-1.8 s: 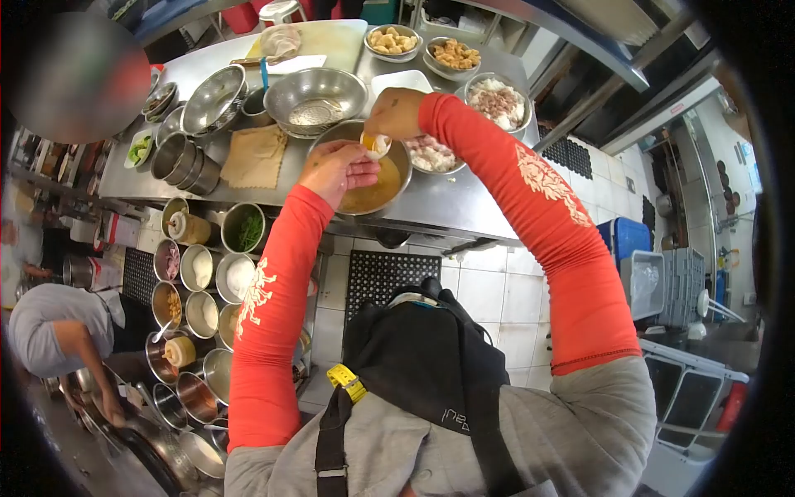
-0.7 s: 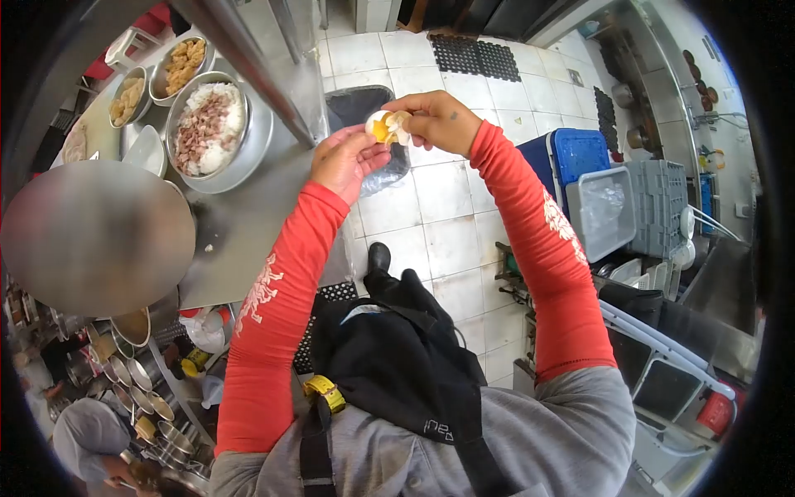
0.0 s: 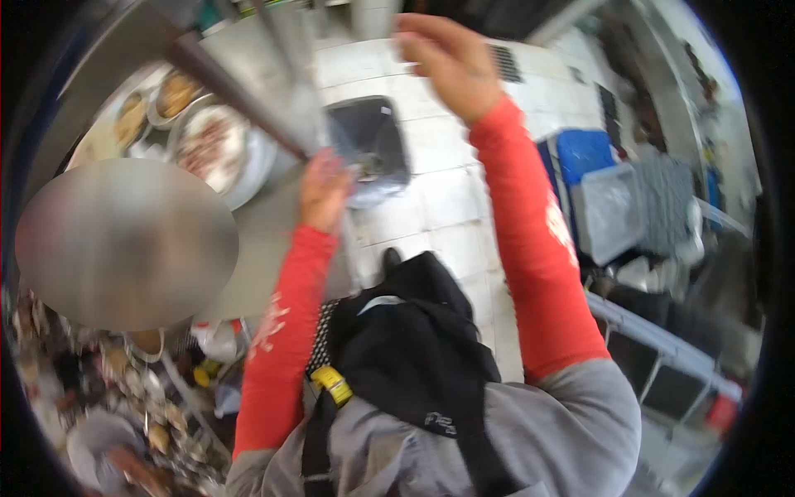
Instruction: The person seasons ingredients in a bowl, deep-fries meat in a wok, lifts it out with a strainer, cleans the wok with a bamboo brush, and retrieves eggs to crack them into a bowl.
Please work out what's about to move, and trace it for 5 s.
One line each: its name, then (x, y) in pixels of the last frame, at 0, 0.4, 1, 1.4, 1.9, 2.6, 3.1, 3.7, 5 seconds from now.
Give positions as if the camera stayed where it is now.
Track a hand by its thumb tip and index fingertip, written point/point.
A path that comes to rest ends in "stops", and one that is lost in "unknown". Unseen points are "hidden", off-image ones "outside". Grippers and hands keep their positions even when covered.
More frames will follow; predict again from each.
left hand: (350, 167)/(333, 149) (366, 103)/(341, 93) (321, 29)/(301, 27) (232, 3)/(214, 5) (194, 36)/(176, 42) (191, 41)/(176, 56) (186, 61)/(170, 78) (185, 60)/(169, 79) (197, 30)/(181, 35)
right hand: (405, 43)/(403, 26) (457, 99)/(454, 91) outside (483, 21)/(487, 22) outside (268, 87)/(268, 91) (268, 136)/(273, 142) (267, 135)/(270, 140) (237, 26)/(234, 34)

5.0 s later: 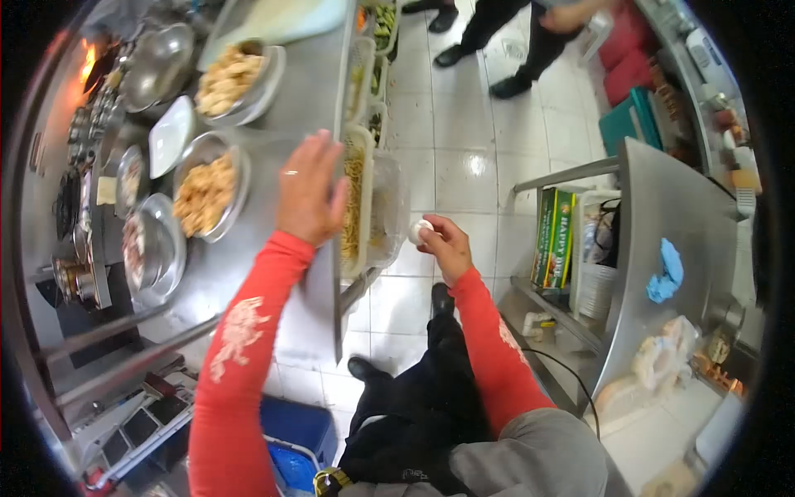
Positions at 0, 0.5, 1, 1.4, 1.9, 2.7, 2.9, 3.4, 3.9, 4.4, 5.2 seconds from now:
white egg: (421, 231) (198, 425) (134, 362) (96, 313) (79, 235) (85, 171) (88, 166) (89, 151) (93, 140) stops
steel bowl of egg mixture: (120, 135) (120, 135) (120, 135) (120, 135) (120, 135) (120, 135) (120, 135) (120, 135) (109, 141) (94, 154) (91, 150)
left hand: (343, 187)/(338, 152) (207, 436)/(190, 413) (135, 368)/(134, 353) (95, 318)/(98, 308) (76, 238)/(81, 228) (81, 175)/(87, 165) (84, 170)/(92, 160) (86, 151)/(93, 145) (90, 140)/(97, 134) stops
right hand: (423, 232)/(422, 219) (197, 432)/(198, 414) (131, 365)/(134, 356) (93, 315)/(97, 308) (77, 238)/(82, 228) (82, 174)/(92, 167) (84, 169)/(93, 163) (95, 166)/(97, 162) (93, 173)/(89, 169) (79, 188)/(74, 184) (77, 182)/(71, 179)

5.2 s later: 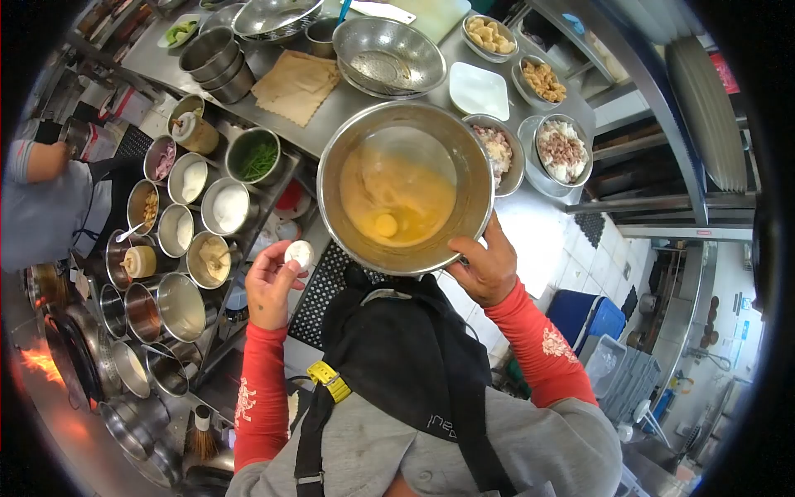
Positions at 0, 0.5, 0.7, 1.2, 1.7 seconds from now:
white egg: (299, 255) (318, 225) (340, 199) (401, 134) (411, 135)
steel bowl of egg mixture: (405, 188) (398, 161) (401, 151) (414, 144) (414, 144)
left hand: (293, 262)/(290, 243) (311, 234)/(306, 213) (335, 207)/(327, 186) (406, 144)/(394, 128) (408, 137)/(404, 126)
right hand: (444, 254)/(457, 238) (432, 217)/(438, 201) (430, 206)/(437, 185) (413, 134)/(403, 132) (429, 132)/(413, 129)

